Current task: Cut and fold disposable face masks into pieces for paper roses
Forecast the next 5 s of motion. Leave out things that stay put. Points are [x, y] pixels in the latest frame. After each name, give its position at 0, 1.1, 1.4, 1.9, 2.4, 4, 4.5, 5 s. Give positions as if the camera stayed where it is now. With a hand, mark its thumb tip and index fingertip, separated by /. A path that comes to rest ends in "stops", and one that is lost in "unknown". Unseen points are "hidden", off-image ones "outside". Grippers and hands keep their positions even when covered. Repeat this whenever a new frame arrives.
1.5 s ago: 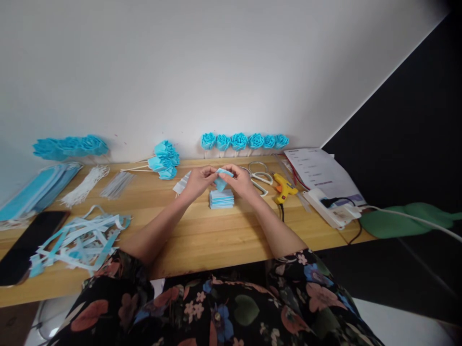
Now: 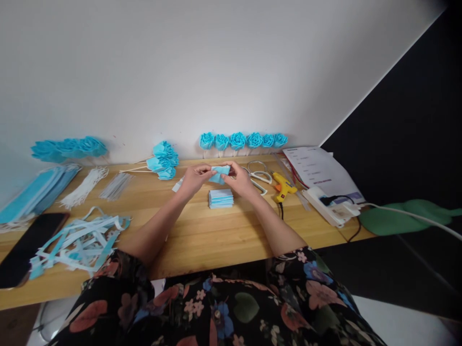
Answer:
light blue and white mask piece: [220, 174] [215, 172] [220, 175] [219, 175] [213, 170] [206, 164] [209, 163] [198, 151]
left hand: [218, 171]/[213, 175] [211, 169]/[212, 172] [216, 173]/[217, 175] [217, 177]/[219, 176] [215, 169]/[213, 171] [213, 166]/[210, 166] [214, 164]/[209, 163] [200, 151]/[196, 154]
right hand: [221, 176]/[220, 167] [221, 175]/[219, 170] [219, 180]/[217, 178] [219, 181]/[223, 186] [220, 172]/[220, 161] unknown

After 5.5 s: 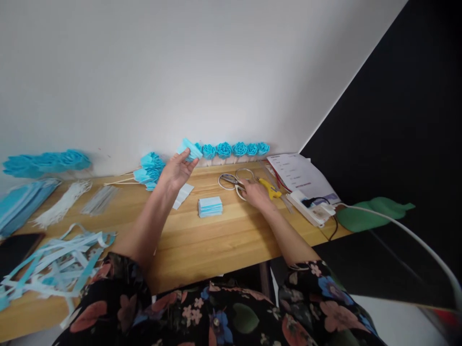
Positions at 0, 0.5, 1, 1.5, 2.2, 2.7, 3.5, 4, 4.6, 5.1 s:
light blue and white mask piece: [191, 150] [186, 152] [189, 154] [196, 157] [202, 163] [201, 160] [199, 160] [199, 159] [198, 159] [195, 159]
white-handled scissors: [237, 184] [220, 173] [216, 184] [216, 183] [217, 182] [219, 181] [219, 181] stops
left hand: [190, 148]/[186, 151] [188, 150]/[184, 151] [190, 153]/[188, 153] [199, 158]/[197, 157] [206, 162]/[204, 161] [204, 159]/[202, 160] [202, 159]/[201, 158] [201, 159]/[200, 157] stops
right hand: [243, 190]/[240, 181] [221, 175]/[211, 173] [220, 182]/[208, 185] [220, 181]/[208, 183] [222, 180]/[210, 182] [227, 177]/[212, 180] [227, 176]/[211, 180] [226, 177]/[210, 180] [223, 181]/[208, 183] [223, 181]/[208, 181]

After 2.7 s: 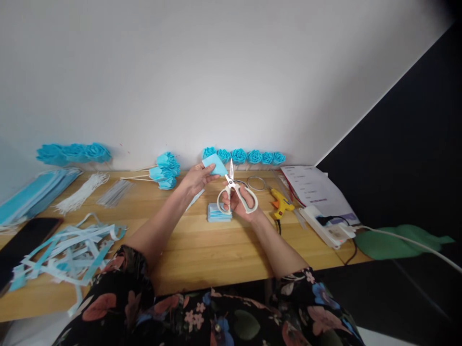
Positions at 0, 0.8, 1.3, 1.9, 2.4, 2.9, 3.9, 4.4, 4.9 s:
light blue and white mask piece: [215, 164] [213, 164] [213, 163] [212, 163] [210, 163] [214, 169] [215, 168] [215, 168] [219, 174]
left hand: [218, 164]/[217, 164] [217, 163]/[215, 162] [216, 163]/[215, 162] [216, 163]/[212, 162] [215, 160]/[212, 161] [220, 167]/[218, 167] [220, 167]/[219, 166] [218, 165]/[218, 166] [224, 171]/[224, 173]

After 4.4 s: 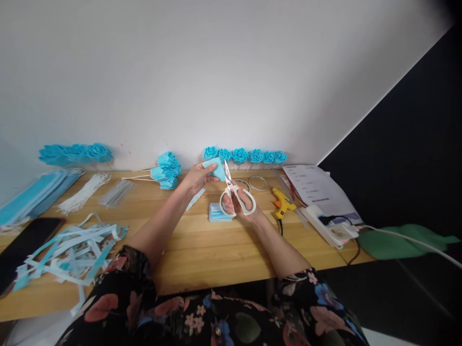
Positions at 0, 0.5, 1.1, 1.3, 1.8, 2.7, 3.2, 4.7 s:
light blue and white mask piece: [216, 168] [221, 173] [221, 173] [221, 173] [224, 176] [215, 168] [222, 174] [249, 171]
white-handled scissors: [232, 189] [234, 188] [234, 188] [234, 189] [237, 186] [249, 184] [249, 190] [267, 196]
left hand: [220, 165]/[219, 166] [226, 170]/[225, 173] [225, 171]/[225, 173] [225, 169]/[225, 172] [229, 173]/[228, 177] [220, 164]/[218, 166] [227, 170]/[224, 172] [233, 179]/[229, 184]
right hand: [239, 187]/[226, 186] [242, 186]/[228, 186] [241, 187]/[225, 182] [241, 187]/[225, 183] [245, 184]/[232, 189] [250, 188]/[248, 181] [252, 184]/[253, 183] [248, 177]/[246, 180]

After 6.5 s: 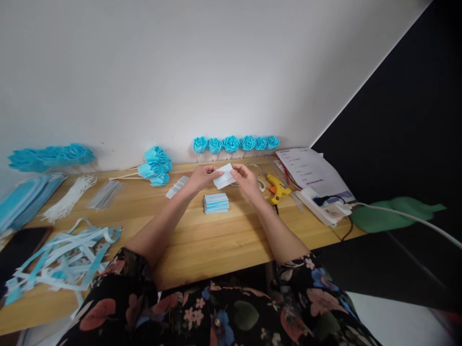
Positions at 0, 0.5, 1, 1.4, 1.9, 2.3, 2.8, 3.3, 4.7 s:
light blue and white mask piece: [224, 176] [225, 176] [225, 175] [226, 177] [230, 175] [227, 177] [220, 167] [223, 174] [229, 176]
left hand: [226, 173]/[220, 177] [226, 170]/[220, 175] [225, 168]/[218, 174] [229, 175]/[225, 177] [230, 181]/[227, 179] [227, 171]/[222, 173] [218, 161]/[214, 165] [222, 168]/[217, 169] [229, 179]/[226, 179]
right hand: [230, 171]/[230, 169] [232, 170]/[231, 173] [233, 170]/[231, 172] [230, 172]/[228, 175] [233, 170]/[231, 171] [227, 174]/[226, 174] [225, 176]/[229, 182] [231, 170]/[227, 168] [233, 170]/[232, 172]

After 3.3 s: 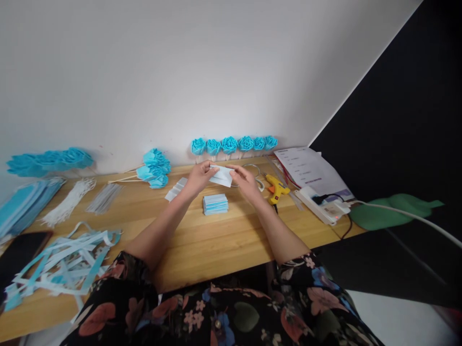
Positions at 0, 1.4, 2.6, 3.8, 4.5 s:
light blue and white mask piece: [222, 175] [228, 177] [221, 196] [216, 203] [215, 205]
white pleated mask piece: [176, 189] [176, 189] [176, 189] [176, 189] [190, 195]
left hand: [221, 168]/[216, 170] [228, 180]/[226, 179] [217, 235]/[221, 220] [217, 223]/[220, 218] [193, 187]/[195, 188]
right hand: [230, 171]/[226, 169] [232, 170]/[231, 173] [221, 188]/[222, 191] [218, 193]/[216, 195] [217, 204]/[210, 202]

